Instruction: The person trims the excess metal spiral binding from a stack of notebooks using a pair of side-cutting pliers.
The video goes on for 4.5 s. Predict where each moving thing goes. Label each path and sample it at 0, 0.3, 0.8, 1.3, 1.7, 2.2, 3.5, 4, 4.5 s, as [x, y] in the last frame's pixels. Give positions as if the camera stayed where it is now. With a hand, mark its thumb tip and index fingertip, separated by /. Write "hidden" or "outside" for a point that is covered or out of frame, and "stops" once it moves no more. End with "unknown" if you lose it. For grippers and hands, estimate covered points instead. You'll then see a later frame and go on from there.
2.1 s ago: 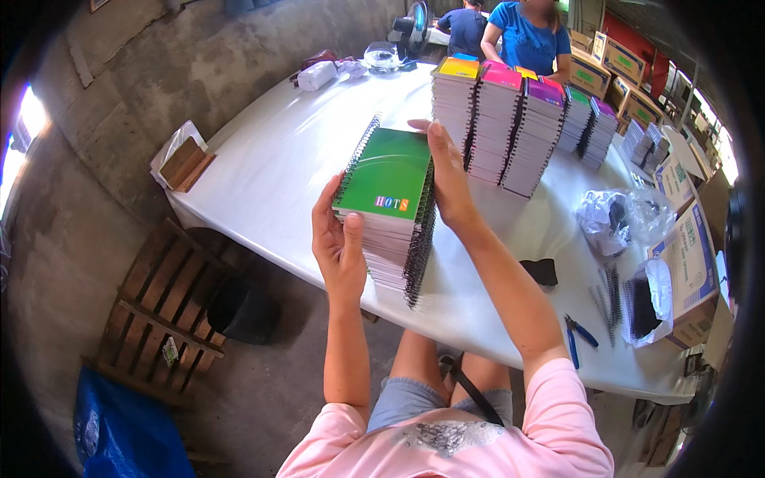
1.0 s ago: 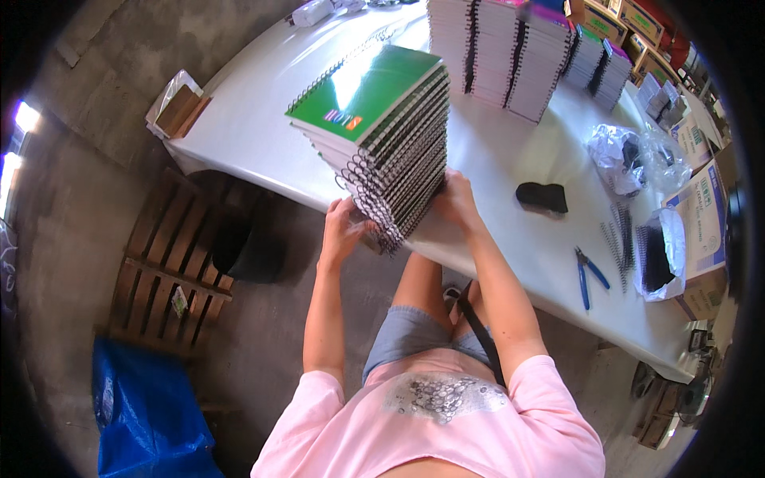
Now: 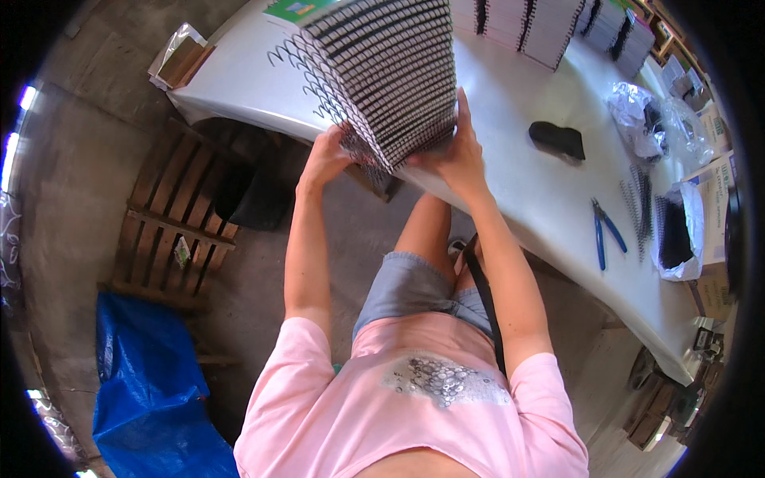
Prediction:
stack of spiral notebooks with green cover: [380, 74] [381, 82] [390, 92] [396, 104] [388, 104] stops
blue-handled side-cutting pliers: [604, 227] [604, 227] [604, 227] [597, 215] [441, 201] [412, 178] [417, 178] [412, 176] [424, 176]
left hand: [372, 159]/[363, 132] [379, 157]/[365, 127] [362, 151]/[357, 125] [352, 128]/[350, 111] [368, 172]/[362, 156] [378, 162]/[378, 160] [379, 167]/[380, 163] [377, 170]/[379, 163] [354, 182]/[371, 171]
right hand: [407, 165]/[463, 91] [402, 163]/[463, 94] [502, 183]/[551, 130] [590, 230]/[606, 211] [449, 216]/[450, 186] [427, 193]/[426, 168] [430, 195]/[427, 171] [421, 187]/[422, 159] [428, 190]/[428, 160]

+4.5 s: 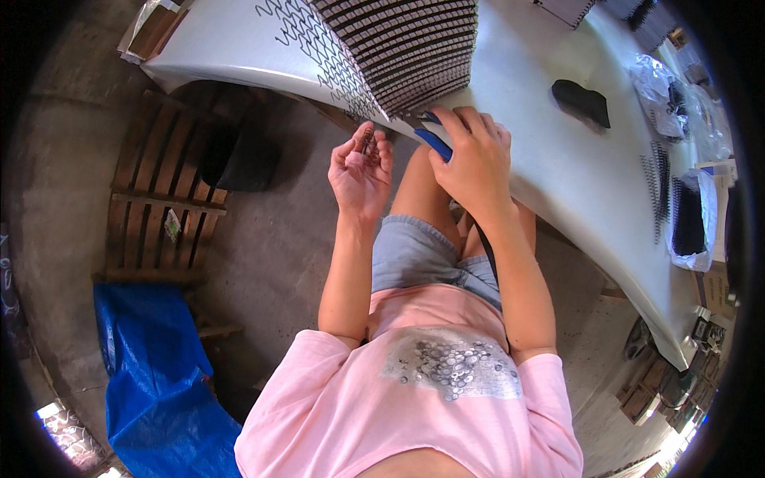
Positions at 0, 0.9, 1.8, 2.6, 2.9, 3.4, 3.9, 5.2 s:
blue-handled side-cutting pliers: [430, 133] [422, 128] [415, 128] [412, 126] [419, 121] [418, 123] [407, 114] [408, 109]
bunch of black spiral wire offcuts: [366, 145] [351, 133] hidden [361, 139] [356, 143] [353, 130] [355, 132] [341, 129]
left hand: [345, 140]/[365, 126] [364, 114]/[366, 104] [355, 115]/[363, 112] [354, 108]/[357, 101] [350, 112]/[351, 96] [335, 112]/[351, 99] [346, 98]/[351, 93] [329, 106]/[341, 93]
right hand: [434, 148]/[434, 114] [430, 145]/[428, 109] [418, 147]/[417, 115] [416, 144]/[413, 112] [425, 135]/[425, 98] [416, 142]/[416, 107] [410, 133]/[413, 97] [413, 128]/[411, 95]

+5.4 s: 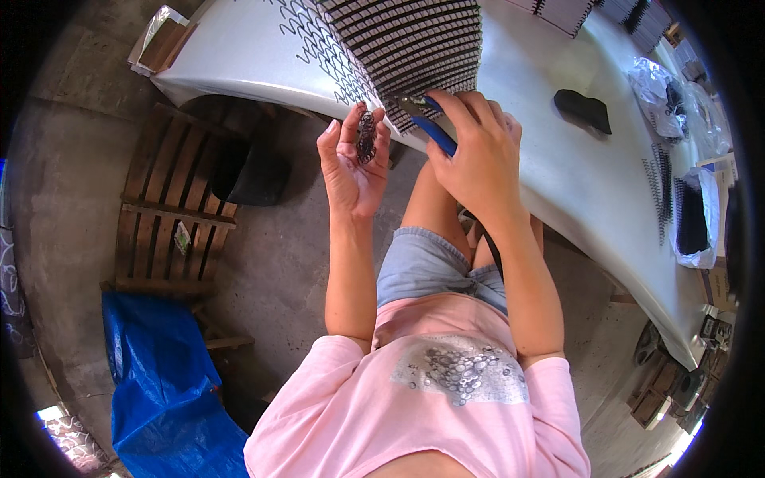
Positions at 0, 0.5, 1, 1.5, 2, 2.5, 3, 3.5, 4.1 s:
blue-handled side-cutting pliers: [429, 119] [412, 118] [424, 111] [419, 115] [422, 105] [416, 108] [594, 178] [632, 227] [632, 230]
bunch of black spiral wire offcuts: [366, 136] [366, 138] [356, 141] [360, 133] [355, 137] [349, 127] [380, 180] [663, 110] hidden
left hand: [333, 121]/[359, 105] [354, 106]/[356, 101] [349, 112]/[342, 90] [357, 100]/[355, 87] [351, 102]/[348, 85] [342, 99]/[343, 82] [371, 151]/[384, 141] [671, 92]/[672, 99] unknown
right hand: [431, 140]/[433, 99] [424, 137]/[422, 102] [430, 130]/[429, 89] [426, 131]/[421, 96] [426, 126]/[427, 82] [424, 127]/[421, 93] [589, 192]/[606, 165] [625, 237]/[646, 219] [621, 242]/[647, 224]

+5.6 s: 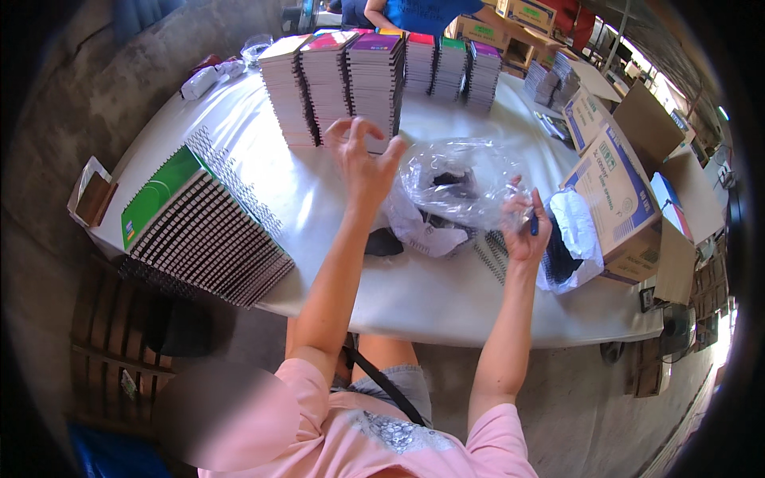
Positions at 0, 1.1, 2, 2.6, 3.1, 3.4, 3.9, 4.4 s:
blue-handled side-cutting pliers: [533, 221] [452, 284] [255, 287] [257, 288] [244, 285] [243, 286] [241, 286] [250, 282]
crumpled clear and white plastic bag of wire scraps: [452, 195] [436, 204] stops
left hand: [387, 145]/[376, 132] [361, 376]/[367, 376] [203, 284]/[201, 274] [203, 285]/[201, 275] [205, 286]/[202, 276] [207, 287]/[202, 278] [212, 288]/[204, 280] [185, 306]/[183, 295]
right hand: [537, 195]/[523, 178] [431, 311]/[445, 245] [265, 298]/[250, 267] [264, 302]/[254, 275] [257, 294]/[242, 264] [256, 292]/[242, 268] [250, 295]/[242, 268] [253, 296]/[250, 270]

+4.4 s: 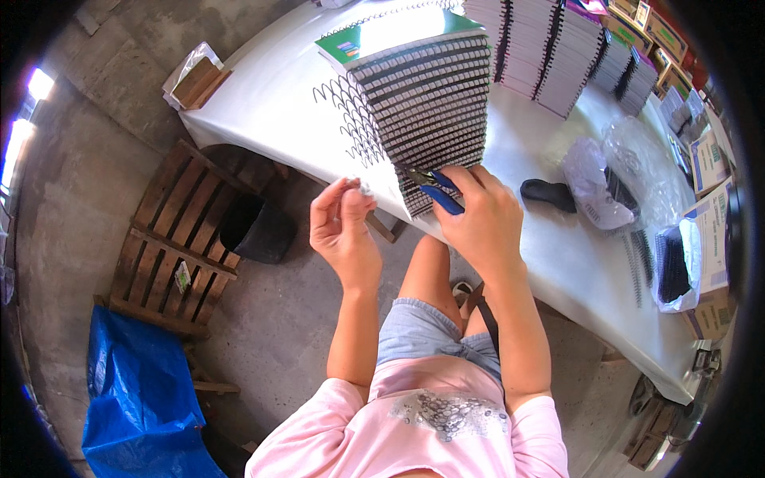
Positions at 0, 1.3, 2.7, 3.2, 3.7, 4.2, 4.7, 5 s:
blue-handled side-cutting pliers: [439, 189] [432, 174] [427, 170] [435, 166] [428, 170] [433, 161] [425, 160] [432, 160]
bunch of black spiral wire offcuts: [362, 191] [352, 186] [348, 172] [348, 174] [350, 179] [345, 176] stops
left hand: [348, 193]/[345, 180] [373, 160]/[367, 154] [363, 148]/[362, 139] [368, 147]/[365, 139] [376, 152]/[364, 145] [309, 161]/[334, 144] [361, 139]/[360, 125] [365, 140]/[350, 122]
right hand: [435, 205]/[445, 174] [433, 191]/[444, 150] [426, 186]/[439, 150] [438, 182]/[448, 140] [429, 184]/[436, 152] [444, 177]/[447, 132] [432, 170]/[441, 138] [433, 175]/[440, 142]

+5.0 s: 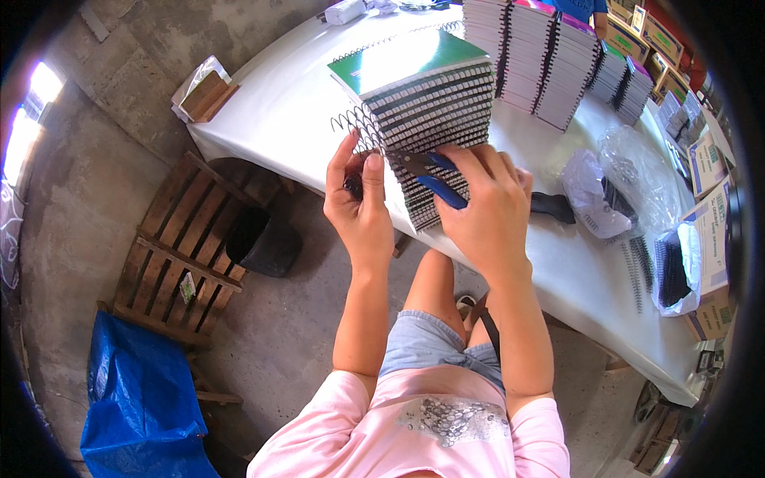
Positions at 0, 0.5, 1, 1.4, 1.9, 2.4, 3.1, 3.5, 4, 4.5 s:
blue-handled side-cutting pliers: [436, 176] [431, 168] [433, 173] [440, 163] [444, 158] [438, 163] [433, 156] [437, 160] [441, 158] [439, 147]
bunch of black spiral wire offcuts: [354, 186] [355, 182] [363, 191] [362, 190] [353, 169] [353, 169] [354, 173] [356, 174] [337, 184] [343, 155]
left hand: [374, 156]/[360, 139] [373, 157]/[363, 143] [375, 165]/[367, 156] [319, 167]/[354, 146] [370, 137]/[372, 129] [377, 136]/[378, 130] [372, 143]/[361, 132] [377, 143]/[366, 134] [314, 165]/[327, 143] [366, 125]/[360, 111]
right hand: [437, 190]/[444, 159] [434, 181]/[444, 142] [439, 176]/[445, 158] [443, 177]/[450, 132] [453, 171]/[457, 129] [440, 181]/[445, 146] [444, 170]/[448, 128] [441, 172]/[444, 143] [445, 174]/[452, 130] [449, 163]/[452, 113]

